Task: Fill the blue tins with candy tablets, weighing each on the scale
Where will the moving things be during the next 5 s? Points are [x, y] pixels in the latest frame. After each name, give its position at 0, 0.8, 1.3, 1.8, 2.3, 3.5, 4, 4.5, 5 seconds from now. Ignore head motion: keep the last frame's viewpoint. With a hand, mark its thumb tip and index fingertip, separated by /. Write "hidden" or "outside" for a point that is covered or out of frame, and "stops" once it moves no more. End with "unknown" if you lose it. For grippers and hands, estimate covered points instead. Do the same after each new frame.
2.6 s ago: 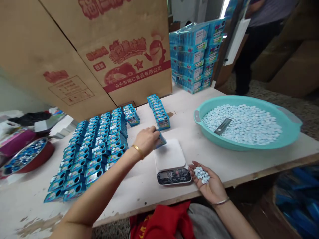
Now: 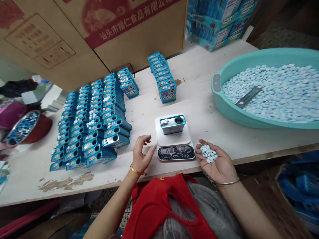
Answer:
blue candy tin: [172, 124] [172, 124] [172, 124] [172, 124] [172, 124] [173, 122] [170, 94] stops
blue candy tin: [131, 90] [131, 90] [131, 90] [131, 90] [131, 90] [131, 90] [131, 90] [128, 89] [164, 117]
handful of pale blue candy tablets: [209, 153] [196, 150] [191, 149] [192, 146] [214, 146] [214, 146] [211, 145] [210, 148] [212, 146]
left hand: [154, 146]/[152, 138] [176, 134]/[176, 118] [181, 145]/[184, 141] [182, 135]/[182, 133] [158, 115]/[162, 113] [169, 121]/[169, 116] [171, 100]/[171, 91] [131, 85]/[129, 83] [162, 115]/[159, 115]
right hand: [207, 145]/[202, 140] [195, 141]/[190, 136] [191, 139]/[184, 131] [192, 137]/[186, 130] [214, 139]/[209, 132] [215, 139]/[209, 132] [211, 138]/[205, 132] [209, 142]/[204, 135] [211, 140]/[205, 133]

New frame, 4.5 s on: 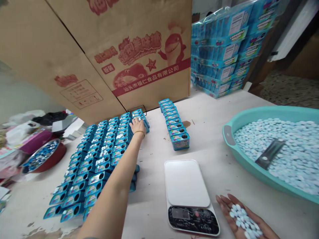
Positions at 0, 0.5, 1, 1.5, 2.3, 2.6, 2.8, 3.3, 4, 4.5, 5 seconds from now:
blue candy tin: [143, 126] [180, 167] [188, 179] [188, 179] [199, 157] [271, 125] [289, 128] [261, 128] [185, 179] [187, 181] [187, 181]
handful of pale blue candy tablets: [245, 222] [248, 220] outside outside [256, 178] hidden hidden hidden hidden hidden hidden
handful of pale blue candy tablets: hidden hidden hidden hidden hidden hidden hidden [288, 137] [240, 207] outside outside
left hand: [147, 125]/[145, 123] [178, 167]/[174, 165] outside/[233, 233] outside [204, 165]/[197, 153] [260, 130]/[267, 120] [289, 135]/[313, 129] [257, 137]/[281, 129] [186, 187]/[179, 170] outside outside
right hand: [241, 210]/[232, 196] [244, 208]/[234, 195] [240, 228]/[229, 213] outside/[224, 228] [263, 164]/[259, 158] outside outside/[310, 126] [289, 129]/[296, 126] [240, 196]/[232, 186] [230, 231]/[217, 217] outside/[220, 231]

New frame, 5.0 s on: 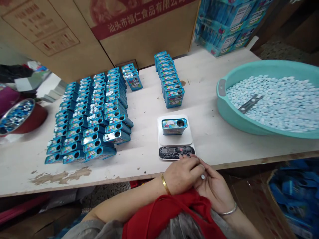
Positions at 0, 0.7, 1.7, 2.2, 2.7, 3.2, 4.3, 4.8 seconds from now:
blue candy tin: [174, 126] [174, 126] [174, 126] [174, 126] [174, 126] [177, 123] [174, 105] [174, 105]
blue candy tin: [135, 83] [135, 83] [135, 83] [135, 83] [135, 83] [135, 83] [131, 83] [145, 111]
handful of pale blue candy tablets: [203, 177] [202, 151] [198, 172] [197, 158] [204, 158] [201, 157] [173, 130] [186, 139]
left hand: [202, 174]/[201, 172] [178, 126]/[183, 119] [190, 168]/[190, 166] [185, 135]/[189, 131] [178, 142]/[179, 140] [183, 129]/[181, 121] [132, 81]/[131, 76] [144, 106]/[142, 105]
right hand: [197, 163]/[194, 154] [206, 146]/[202, 140] [195, 163]/[190, 155] [198, 151]/[193, 145] [204, 151]/[198, 145] [201, 150]/[196, 144] [167, 122]/[164, 125] [183, 133]/[178, 134]

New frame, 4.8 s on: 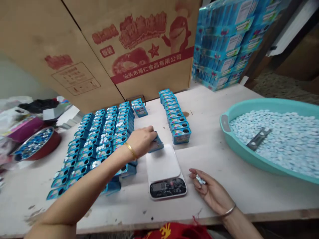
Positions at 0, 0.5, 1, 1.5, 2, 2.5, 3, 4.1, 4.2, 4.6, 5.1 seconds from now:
blue candy tin: [155, 143] [162, 159] [187, 143] stops
blue candy tin: [141, 111] [141, 111] [141, 111] [141, 111] [141, 111] [141, 111] [141, 111] [142, 110] [142, 110] [162, 150] [162, 159]
handful of pale blue candy tablets: [200, 179] [205, 200] [197, 236] [179, 221] [184, 188] [195, 185] [196, 184] [200, 178] [200, 177] [203, 186] hidden
left hand: [155, 141]/[153, 140] [172, 180]/[168, 171] [194, 234]/[193, 230] [177, 224]/[179, 220] [164, 160]/[167, 157] [159, 176]/[151, 154] [168, 166]/[162, 148] [143, 110]/[142, 108] [143, 111]/[144, 110] [162, 151]/[158, 151] [205, 218]/[203, 204]
right hand: [196, 172]/[191, 171] [201, 192]/[194, 187] [187, 218]/[179, 209] [174, 203]/[170, 200] [182, 177]/[176, 173] [193, 177]/[188, 171] [193, 176]/[187, 171] unknown

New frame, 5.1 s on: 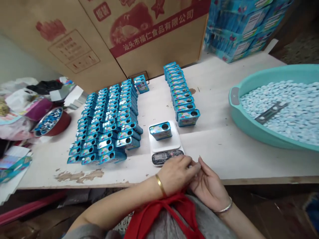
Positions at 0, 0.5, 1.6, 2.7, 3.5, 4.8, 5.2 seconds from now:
handful of pale blue candy tablets: hidden hidden [178, 141] [187, 147] [192, 172] [188, 160] [195, 180]
left hand: [195, 175]/[195, 165] [193, 178]/[193, 176] [163, 139]/[167, 132] [158, 137]/[154, 128] [193, 180]/[193, 178] [182, 157]/[186, 148] [193, 178]/[193, 175]
right hand: [196, 159]/[187, 156] [191, 168]/[188, 164] [183, 133]/[179, 132] [188, 141]/[183, 136] [190, 170]/[185, 161] [187, 151]/[182, 145] [190, 170]/[187, 163]

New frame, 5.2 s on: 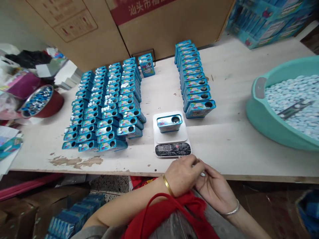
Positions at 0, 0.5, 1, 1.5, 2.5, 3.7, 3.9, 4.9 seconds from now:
blue candy tin: [169, 123] [169, 123] [169, 123] [169, 123] [169, 123] [170, 123] [167, 122] [191, 123]
handful of pale blue candy tablets: [203, 174] [196, 166] [194, 160] [198, 161] [202, 159] [198, 160] [199, 158] hidden
left hand: [200, 172]/[200, 169] [192, 153]/[193, 153] [178, 116]/[174, 117] [175, 116]/[173, 117] [161, 120]/[162, 114] [180, 124]/[176, 112] [174, 126]/[175, 111] [147, 61]/[147, 58]
right hand: [197, 163]/[195, 157] [194, 158]/[191, 152] [193, 152]/[186, 147] [198, 153]/[192, 148] [201, 151]/[195, 147] [196, 151]/[191, 148] [197, 149]/[193, 146] unknown

